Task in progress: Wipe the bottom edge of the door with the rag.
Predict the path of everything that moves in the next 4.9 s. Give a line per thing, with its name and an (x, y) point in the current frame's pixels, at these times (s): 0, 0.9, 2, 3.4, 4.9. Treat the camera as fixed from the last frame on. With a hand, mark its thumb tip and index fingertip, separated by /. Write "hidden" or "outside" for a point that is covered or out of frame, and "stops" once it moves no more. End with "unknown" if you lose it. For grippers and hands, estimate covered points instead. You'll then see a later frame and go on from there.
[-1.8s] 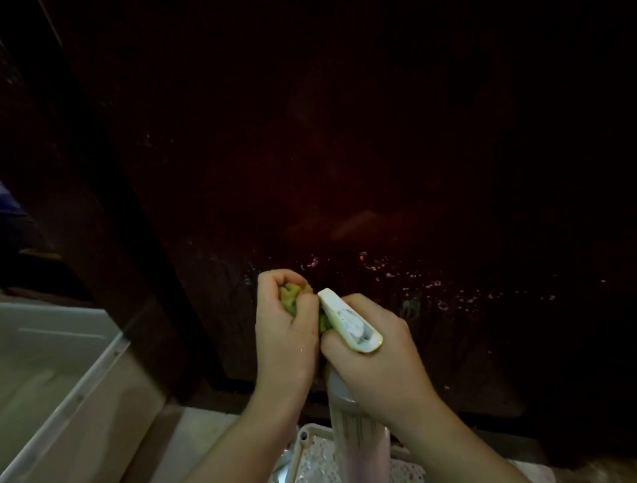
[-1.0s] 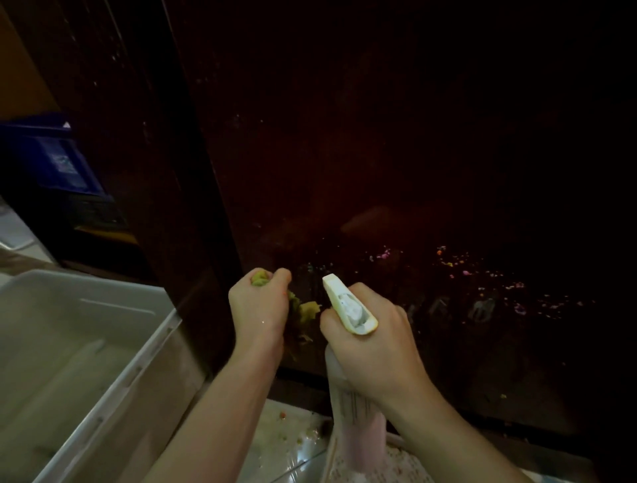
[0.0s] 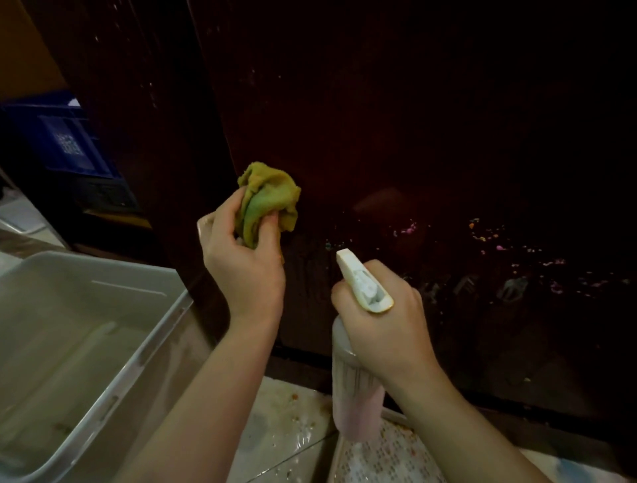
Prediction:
yellow-green rag: (268, 202) (336, 233) (358, 217) (429, 226) (501, 255)
spray bottle with pink liquid: (358, 351) (405, 353) (459, 348) (534, 368) (602, 398)
left hand: (269, 208)/(244, 185) (338, 237)/(327, 240) (356, 221)/(345, 225) (418, 234)/(415, 230) (473, 270)/(484, 253)
right hand: (335, 284)/(345, 301) (388, 295)/(407, 313) (433, 292)/(445, 308) (509, 303)/(520, 318) (568, 321)/(574, 332)

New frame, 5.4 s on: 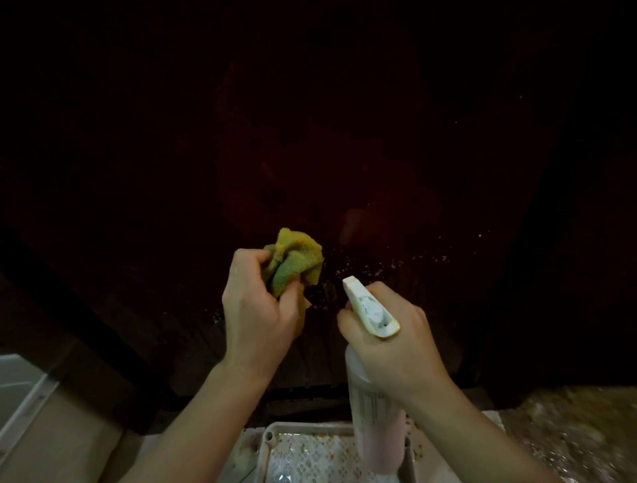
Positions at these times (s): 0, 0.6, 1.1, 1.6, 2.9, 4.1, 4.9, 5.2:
yellow-green rag: (295, 263) (335, 283) (314, 260) (325, 265) (356, 255) (396, 264) (463, 254) (462, 279)
spray bottle with pink liquid: (374, 378) (390, 375) (393, 387) (401, 380) (432, 372) (477, 362) (513, 376) (496, 378)
left hand: (292, 271)/(277, 254) (318, 294)/(322, 279) (302, 274)/(296, 261) (312, 277)/(308, 268) (347, 266)/(337, 250) (386, 274)/(379, 262) (443, 259)/(440, 249) (442, 283)/(446, 279)
right hand: (342, 314)/(355, 323) (358, 308)/(367, 316) (350, 324)/(367, 333) (366, 318)/(383, 333) (396, 311)/(409, 312) (464, 303)/(497, 327) (480, 303)/(509, 319) (472, 307)/(501, 325)

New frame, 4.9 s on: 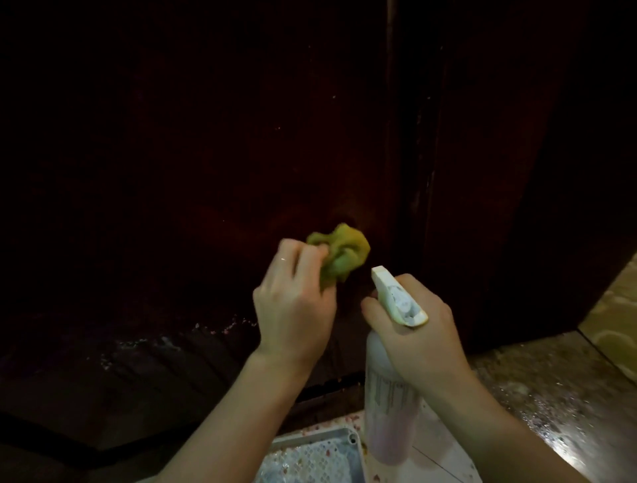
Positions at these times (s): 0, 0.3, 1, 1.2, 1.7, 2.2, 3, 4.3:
yellow-green rag: (340, 253) (349, 276) (155, 349) (90, 374) (6, 450) outside (73, 381) (137, 352)
spray bottle with pink liquid: (392, 367) (377, 372) (190, 421) (143, 440) (117, 475) (102, 480) (155, 453) (209, 444)
left hand: (323, 260)/(318, 251) (332, 283)/(334, 279) (138, 331)/(160, 315) (89, 359)/(108, 368) outside outside (82, 377)/(63, 385) (142, 363)/(128, 347)
right hand: (363, 298)/(383, 311) (356, 303)/(375, 319) (151, 398)/(150, 377) (105, 417)/(106, 405) (80, 424)/(91, 435) (79, 426)/(82, 442) (122, 407)/(129, 410) (183, 383)/(192, 396)

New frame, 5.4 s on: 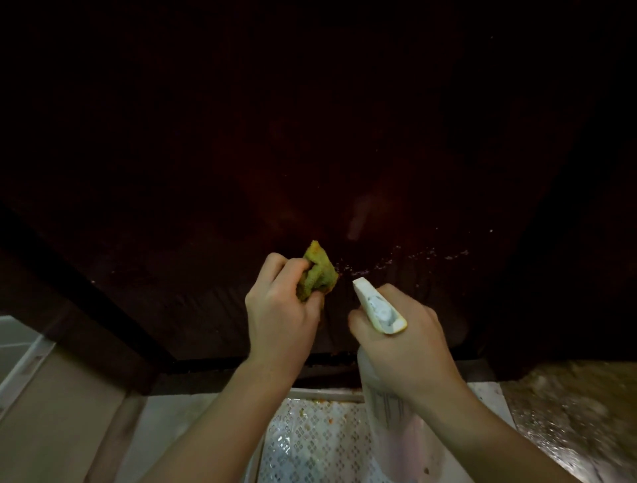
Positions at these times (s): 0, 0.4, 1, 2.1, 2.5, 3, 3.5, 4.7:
yellow-green rag: (317, 272) (341, 268) (378, 260) (509, 275) (451, 301) (416, 303) (419, 290) (457, 302)
spray bottle with pink liquid: (388, 380) (418, 377) (445, 357) (523, 361) (471, 376) (449, 370) (497, 408) (533, 411)
left hand: (312, 290)/(309, 270) (336, 287)/(336, 269) (375, 278)/(370, 265) (504, 287)/(508, 267) (442, 310)/(468, 287) (412, 312)/(430, 281) (422, 305)/(429, 267) (438, 320)/(452, 307)
right hand: (353, 309)/(373, 325) (378, 300)/(394, 309) (425, 287)/(441, 293) (515, 288)/(534, 291) (457, 303)/(464, 305) (428, 309)/(432, 305) (472, 321)/(484, 323) (519, 345)/(530, 347)

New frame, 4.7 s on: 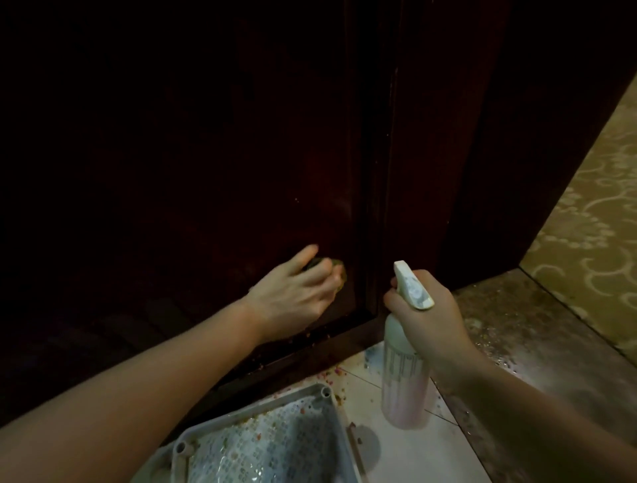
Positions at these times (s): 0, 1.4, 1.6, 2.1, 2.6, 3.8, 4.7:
yellow-green rag: (330, 270) (289, 282) (305, 305) (291, 311) (285, 316) (253, 331) (89, 351)
spray bottle with pink liquid: (406, 347) (347, 353) (363, 358) (385, 376) (380, 376) (336, 376) (260, 395)
left hand: (316, 293)/(329, 277) (276, 291)/(285, 282) (290, 315)/(296, 309) (278, 316)/(289, 310) (269, 346)/(282, 314) (242, 336)/(256, 327) (87, 344)/(63, 317)
right hand: (385, 292)/(392, 290) (317, 314)/(329, 316) (328, 327)/(331, 320) (331, 348)/(339, 344) (326, 347)/(339, 350) (294, 347)/(299, 343) (209, 362)/(221, 363)

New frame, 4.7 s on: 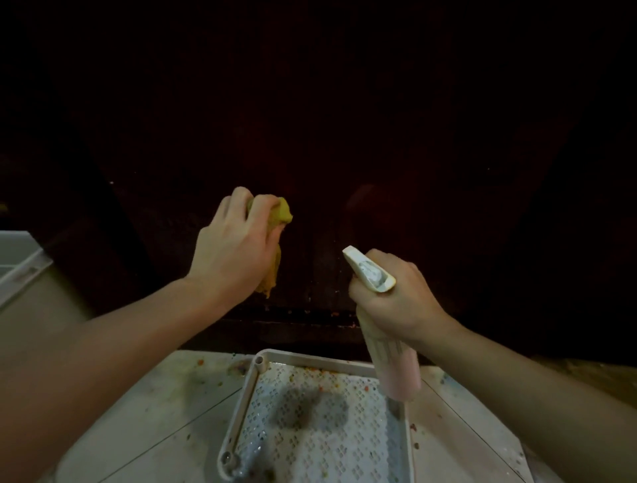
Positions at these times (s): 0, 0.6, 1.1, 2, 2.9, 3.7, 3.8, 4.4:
yellow-green rag: (276, 229) (278, 188) (317, 277) (325, 301) (170, 199) (257, 284) (244, 264) (268, 295)
spray bottle with pink liquid: (384, 328) (360, 327) (382, 338) (384, 345) (311, 336) (365, 367) (363, 362) (359, 370)
left hand: (279, 223)/(270, 197) (282, 193)/(279, 170) (299, 283)/(314, 278) (306, 308)/(313, 306) (178, 197)/(163, 174) (242, 302)/(256, 280) (238, 278)/(240, 254) (254, 308)/(263, 289)
right hand: (348, 282)/(363, 285) (329, 279)/(336, 276) (352, 297)/(358, 296) (354, 305)/(360, 304) (278, 293)/(291, 298) (326, 328)/(332, 324) (326, 325)/(331, 321) (308, 332)/(322, 329)

